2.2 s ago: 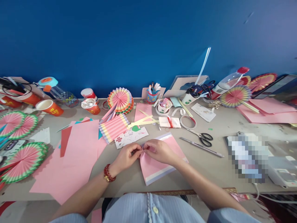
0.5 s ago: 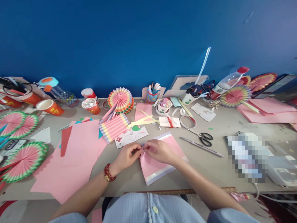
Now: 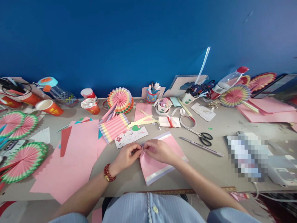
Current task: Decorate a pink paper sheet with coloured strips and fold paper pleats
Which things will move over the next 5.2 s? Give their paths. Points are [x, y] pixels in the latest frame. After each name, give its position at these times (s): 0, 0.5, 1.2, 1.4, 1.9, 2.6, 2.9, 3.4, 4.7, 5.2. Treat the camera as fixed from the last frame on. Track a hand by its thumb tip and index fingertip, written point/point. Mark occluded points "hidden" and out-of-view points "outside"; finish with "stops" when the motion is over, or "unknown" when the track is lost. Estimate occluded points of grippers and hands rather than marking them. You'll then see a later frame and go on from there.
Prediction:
pink paper sheet with lavender borders: [162, 158] [162, 158] [163, 158] [162, 161] [159, 160] [156, 162] [156, 162] [158, 161] [153, 151] [155, 150]
white tape backing strip: [156, 140] [156, 140] [158, 139] [155, 144] [153, 127] [149, 103] [141, 109] stops
white tape backing strip: [167, 168] [167, 168] [167, 169] [164, 174] [160, 175] [157, 176] [157, 176] [158, 176] [155, 164] [158, 165]
left hand: [142, 150]/[141, 154] [142, 150]/[141, 154] [141, 150]/[140, 153] [139, 147]/[137, 151] [136, 144]/[133, 147] [129, 149]/[132, 150] [130, 162]/[131, 152] [132, 159]/[135, 151] [132, 164]/[129, 146] [133, 165]/[129, 147]
right hand: [147, 150]/[145, 152] [145, 151]/[145, 152] [149, 150]/[147, 150] [163, 144]/[162, 146] unknown

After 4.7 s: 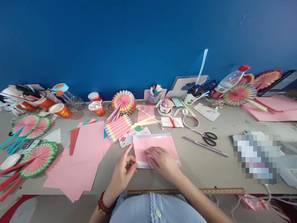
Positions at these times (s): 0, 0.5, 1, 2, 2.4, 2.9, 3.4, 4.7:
left hand: [135, 162]/[132, 145] [136, 163]/[132, 146] [138, 163]/[136, 147] [141, 162]/[140, 146] [141, 162]/[142, 146] [142, 162]/[143, 147] stops
right hand: [150, 156]/[146, 153] [145, 162]/[144, 164] [144, 163]/[144, 165] [148, 161]/[146, 164] stops

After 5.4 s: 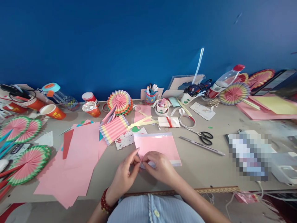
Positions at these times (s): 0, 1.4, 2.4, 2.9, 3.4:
pink paper sheet with lavender borders: [156, 150] [157, 151] [162, 154] [161, 155] [163, 158]

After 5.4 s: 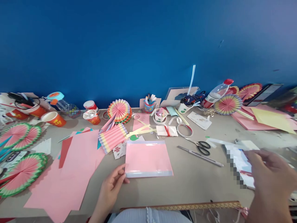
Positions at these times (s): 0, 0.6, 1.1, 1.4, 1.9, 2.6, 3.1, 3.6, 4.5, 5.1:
white tape backing strip: [226, 144] [176, 121] [152, 114] [146, 123] stops
pink pleated paper fans with multicoloured rims: [119, 110] [119, 110] [119, 110] [119, 110] [117, 107] [116, 112] [111, 106] [112, 103] [117, 106] [119, 110]
left hand: [124, 173]/[126, 166] [122, 175]/[127, 170] [114, 142]/[118, 140] [112, 123]/[111, 118] [107, 118]/[109, 113] [108, 122]/[108, 116] [103, 118]/[101, 109] [102, 116]/[100, 106] [108, 118]/[105, 108] [111, 130]/[114, 127]
right hand: [246, 149]/[247, 150] [182, 121]/[181, 122] [156, 110]/[151, 109] [161, 128]/[156, 129] [170, 138]/[165, 138] stops

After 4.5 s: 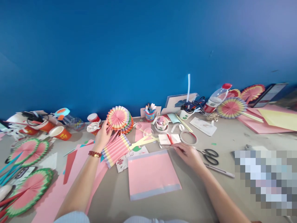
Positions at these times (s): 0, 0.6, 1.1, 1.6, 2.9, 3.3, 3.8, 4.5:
pink paper sheet with lavender borders: [152, 174] [152, 174] [152, 173] [154, 179] [157, 185] stops
pale yellow paper strip: [144, 142] [144, 142] [144, 142] [144, 142] [141, 152] [141, 152] [148, 168] [148, 163]
left hand: [111, 129]/[108, 119] [113, 142]/[116, 138] [133, 173]/[136, 170] [136, 185]/[141, 179] [139, 149]/[142, 154] [134, 152]/[138, 152] [150, 170]/[151, 181] [136, 161]/[139, 163]
right hand: [176, 147]/[172, 147] [175, 148]/[170, 148] [168, 161]/[165, 163] [171, 172]/[167, 173] [148, 161]/[151, 157] [159, 164]/[156, 166] [152, 177]/[143, 166] [159, 164]/[158, 169]

